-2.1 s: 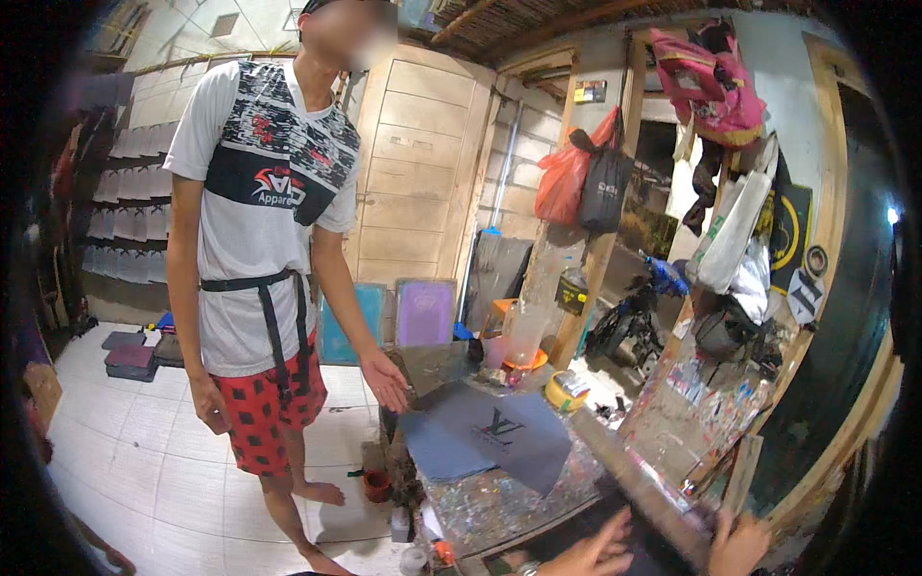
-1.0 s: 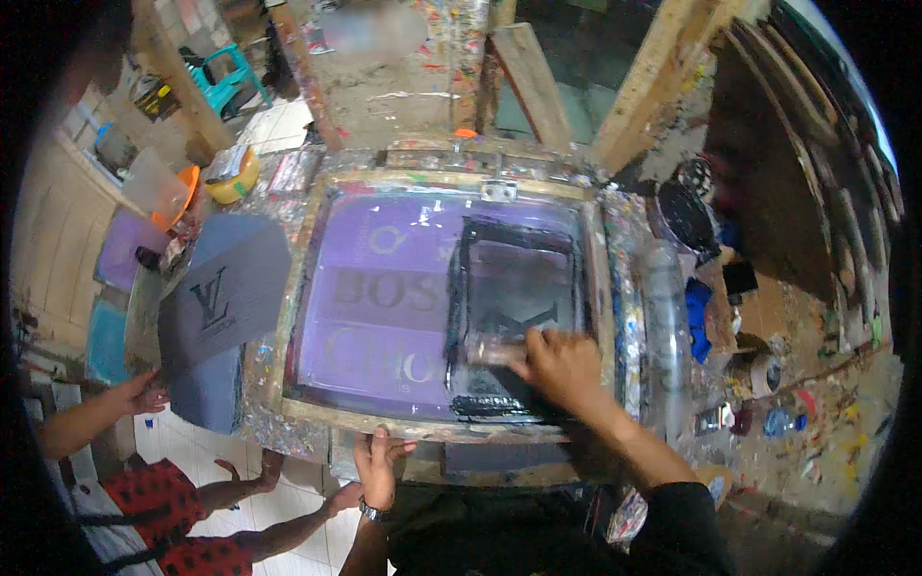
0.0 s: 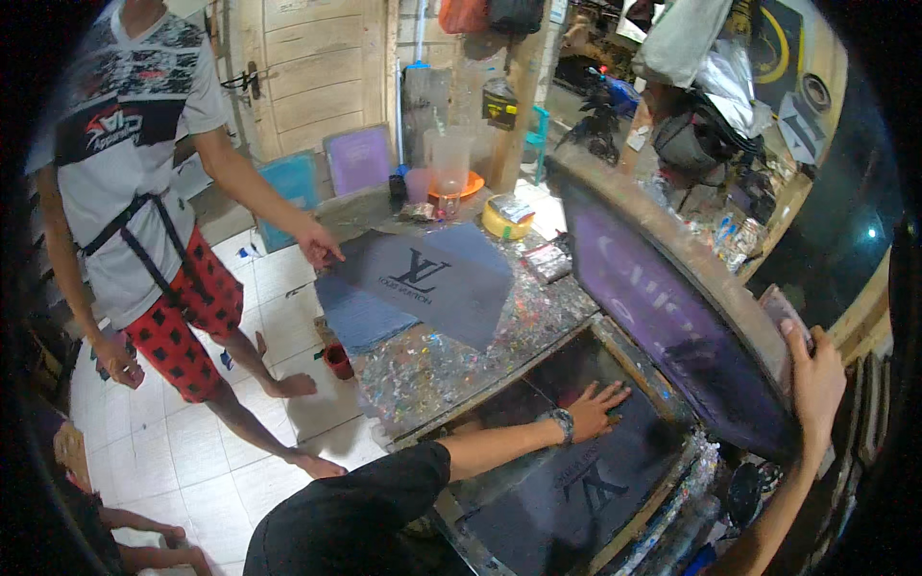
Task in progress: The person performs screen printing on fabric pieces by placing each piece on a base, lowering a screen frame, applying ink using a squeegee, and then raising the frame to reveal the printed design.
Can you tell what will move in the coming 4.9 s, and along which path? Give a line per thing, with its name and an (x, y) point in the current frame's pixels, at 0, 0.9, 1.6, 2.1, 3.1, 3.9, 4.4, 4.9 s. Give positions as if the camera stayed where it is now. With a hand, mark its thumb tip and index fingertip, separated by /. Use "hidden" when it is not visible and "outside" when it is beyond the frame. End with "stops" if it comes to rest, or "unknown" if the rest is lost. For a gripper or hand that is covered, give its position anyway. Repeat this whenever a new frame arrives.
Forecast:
wooden screen frame with purple mesh: (677, 314) (699, 303) (687, 289) (694, 303) (710, 313) (726, 343) (709, 330) (710, 355)
wooden squeegee: (785, 320) (811, 309) (798, 281) (797, 277) (802, 280) hidden hidden hidden
dark gray fabric piece: (583, 490) (407, 326) (407, 326) (407, 326) (407, 326) hidden hidden hidden
dark gray fabric piece: hidden (467, 295) (468, 238) (454, 229) (564, 294) (597, 493) (596, 487) (590, 487)
left hand: (609, 432)/(619, 415) (418, 312)/(421, 283) (452, 215)/(451, 211) (488, 187)/(499, 175) (517, 271)/(518, 262) (550, 460)/(567, 425) (516, 520)/(553, 487) (514, 520)/(552, 487)
right hand: (793, 326)/(819, 333) (817, 316)/(830, 324) (808, 290)/(816, 309) (803, 284)/(813, 311) (811, 291)/(821, 308) (807, 291)/(813, 297) (813, 287)/(817, 313) (820, 304)/(823, 345)

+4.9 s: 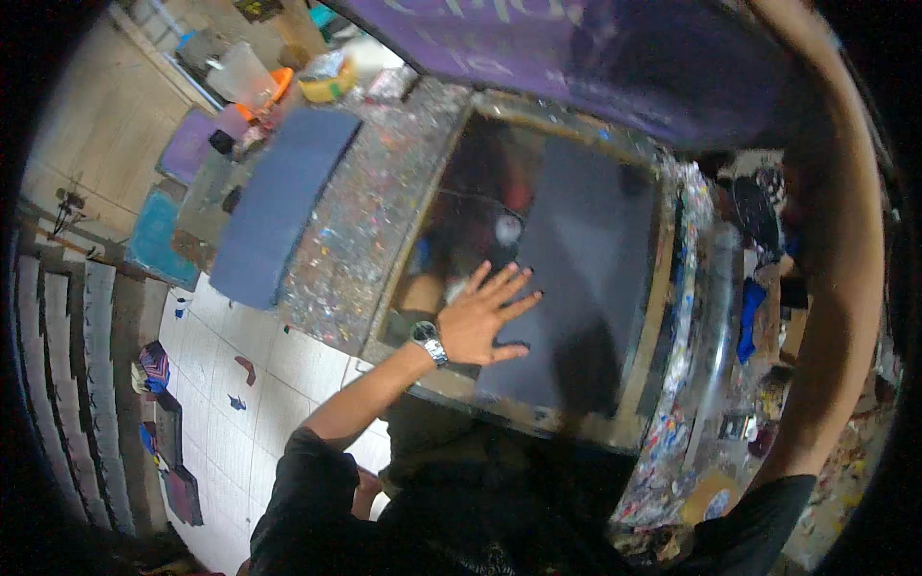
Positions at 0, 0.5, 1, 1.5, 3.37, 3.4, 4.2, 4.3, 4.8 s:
wooden screen frame with purple mesh: (605, 58) (513, 193) (510, 232) (504, 234) (577, 26) (582, 30) (512, 230) stops
wooden squeegee: hidden (616, 276) (584, 292) (571, 255) outside outside (573, 211) (584, 188) (580, 147)
dark gray fabric piece: (573, 274) (132, 154) stops
dark gray fabric piece: hidden hidden hidden hidden (578, 281) (579, 282) (544, 395) stops
left hand: (526, 353)/(539, 295) (477, 289)/(464, 262) (442, 340)/(444, 348) (433, 346)/(437, 356) (511, 397)/(521, 339) (513, 397)/(521, 337) (434, 337)/(429, 332) stops
right hand: outside/(747, 4) (621, 283)/(657, 270) (600, 297)/(601, 284) (570, 265)/(599, 257) outside/(722, 23) outside/(724, 32) (580, 227)/(586, 214) (587, 206)/(595, 194) (578, 169)/(593, 152)

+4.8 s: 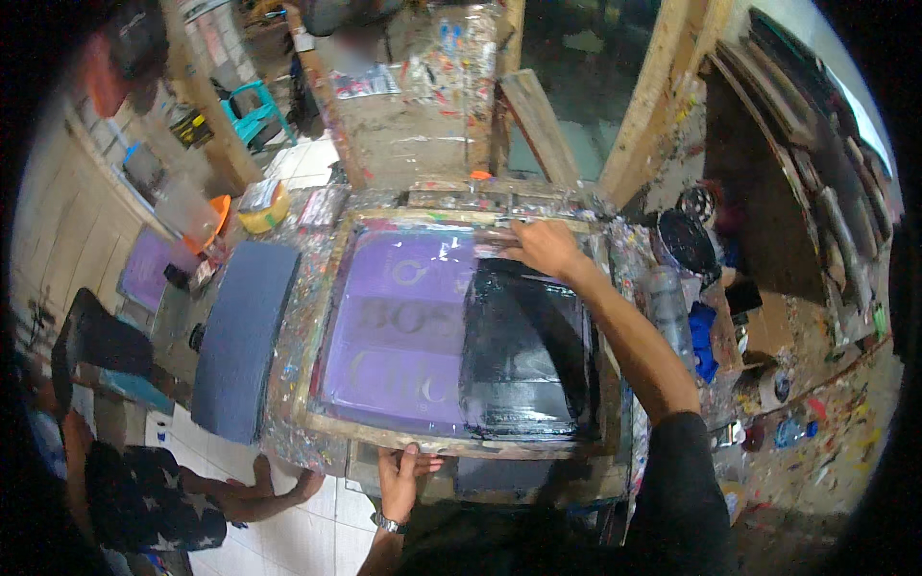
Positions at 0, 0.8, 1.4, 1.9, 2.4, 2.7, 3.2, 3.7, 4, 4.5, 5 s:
wooden screen frame with purple mesh: (461, 334) (456, 338) (463, 290) (542, 167) (456, 141) (445, 137) (460, 129) (497, 168) (456, 183) (453, 335) (462, 332)
wooden squeegee: (507, 239) (521, 373) (538, 275) (556, 67) (539, 21) (544, 25) (544, 20) (548, 53) (549, 78) (510, 406) (524, 254)
dark gray fabric piece: (521, 477) (521, 477) (521, 477) (522, 364) (243, 326) (243, 326) (243, 326) (243, 326) (243, 326) hidden hidden
dark gray fabric piece: hidden hidden hidden hidden (503, 372) (501, 365) (528, 359) (518, 368) (521, 368) (515, 476) (515, 476)
left hand: (413, 444)/(404, 439) (409, 449)/(400, 445) (401, 346)/(376, 331) (415, 317)/(411, 299) (445, 440)/(424, 398) (504, 443)/(491, 397) (528, 416)/(529, 370) (492, 432)/(489, 383) (491, 435)/(488, 381) (394, 439)/(396, 440) (401, 439)/(399, 442)
right hand: (508, 261)/(520, 239) (522, 379)/(544, 363) (536, 297)/(602, 266) (542, 63)/(596, 85) (545, 27)/(584, 35) (545, 23)/(594, 49) (570, 21)/(567, 21) (565, 18)/(600, 37) (540, 87)/(606, 91) (511, 421)/(527, 407) (520, 269)/(543, 251)

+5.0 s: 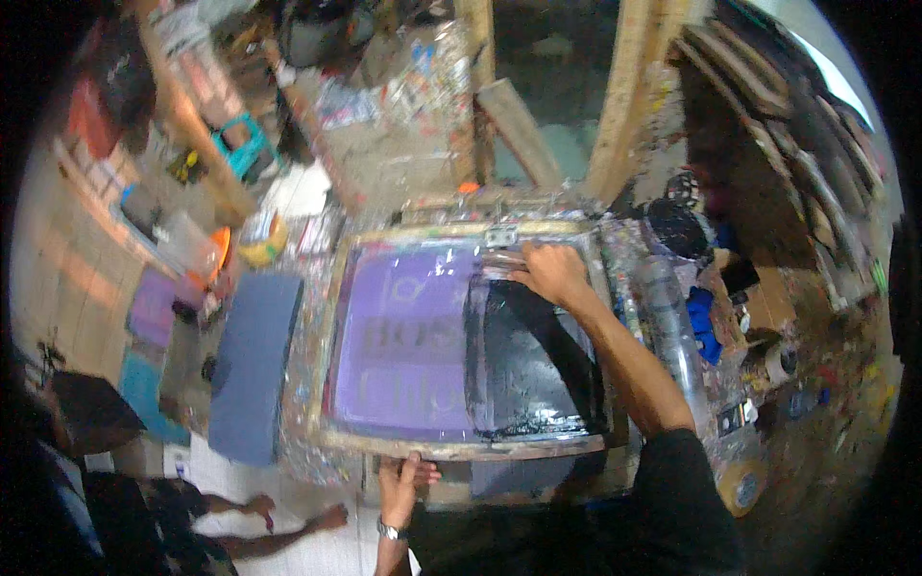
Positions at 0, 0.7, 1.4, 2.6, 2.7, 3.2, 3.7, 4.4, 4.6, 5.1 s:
wooden screen frame with purple mesh: (464, 343) (447, 316) (455, 158) (480, 329) (475, 329) (461, 333) (452, 342) (469, 346) stops
wooden squeegee: (516, 262) (530, 324) (477, 55) (532, 436) (532, 436) (532, 436) (532, 436) (511, 413) (501, 293) (530, 432)
dark gray fabric piece: (533, 475) (533, 475) (333, 392) (247, 413) (247, 413) (247, 413) (247, 413) hidden hidden hidden
left hand: (415, 450)/(414, 454) (365, 403)/(365, 395) (246, 412)/(223, 398) (409, 435)/(391, 418) (410, 437)/(390, 422) (407, 444)/(388, 431) (382, 439)/(373, 433) (401, 439)/(401, 441) (397, 442)/(393, 437) (408, 444)/(406, 446)
right hand: (513, 276)/(533, 257) (517, 347)/(579, 323) (480, 51)/(565, 89) (733, 272)/(735, 283) (723, 279)/(725, 286) (714, 282)/(720, 290) (693, 278)/(701, 272) (513, 411)/(510, 397) (498, 303)/(504, 278) (512, 444)/(530, 427)

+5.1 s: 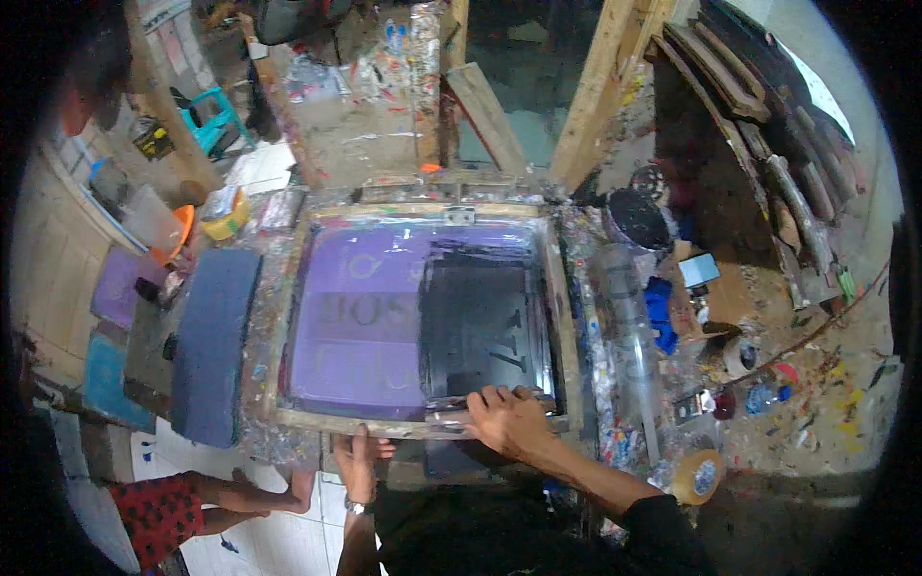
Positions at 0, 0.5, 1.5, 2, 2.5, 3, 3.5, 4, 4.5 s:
wooden screen frame with purple mesh: (418, 320) (413, 246) (377, 134) (374, 136) (400, 323) (404, 325) (415, 323) (374, 199) (421, 138)
wooden squeegee: (478, 415) (473, 204) (449, 28) (462, 48) (469, 396) (460, 239) (483, 412) (463, 125) (437, 37)
dark gray fabric piece: hidden hidden (469, 346) (476, 353) (478, 458) (478, 458) (478, 458) (471, 355) (325, 375)
left hand: (359, 427)/(358, 428) (427, 297)/(404, 279) (450, 469)/(444, 424) (464, 464)/(459, 419) (359, 428)/(363, 430) (358, 427)/(363, 432) (359, 430)/(369, 434) (431, 276)/(410, 231) (229, 389)/(216, 377)
right hand: (462, 427)/(481, 409) (460, 220)/(530, 193) (436, 33)/(512, 40) (441, 54)/(522, 66) (471, 411)/(486, 392) (457, 249)/(481, 231) (479, 433)/(499, 407) (450, 139)/(527, 126) (441, 28)/(526, 65)

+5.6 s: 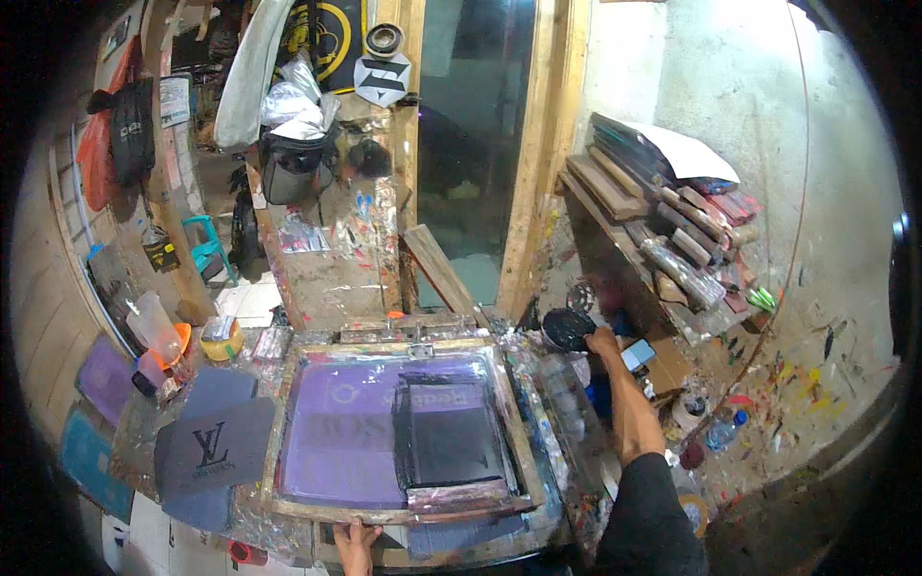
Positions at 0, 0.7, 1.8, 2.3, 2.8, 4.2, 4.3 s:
wooden screen frame with purple mesh: (396, 432) (380, 432) (365, 438) stops
wooden squeegee: (457, 495) (457, 495) (457, 495) (457, 495) (457, 495) (438, 493) (441, 497)
ink-covered spoon: (582, 336) (561, 342) (457, 407) (447, 408) (493, 367) hidden hidden
left hand: (354, 517)/(347, 511) (333, 524)/(325, 522) (346, 526)/(338, 519) (351, 522)/(347, 518) (344, 526)/(341, 522) (340, 532)/(336, 532) (340, 531)/(336, 532)
right hand: (587, 332)/(597, 337) (572, 336)/(567, 341) (471, 416)/(484, 419) (447, 424)/(461, 423) (495, 374)/(502, 383) (440, 489)/(444, 478) (442, 496)/(447, 482)

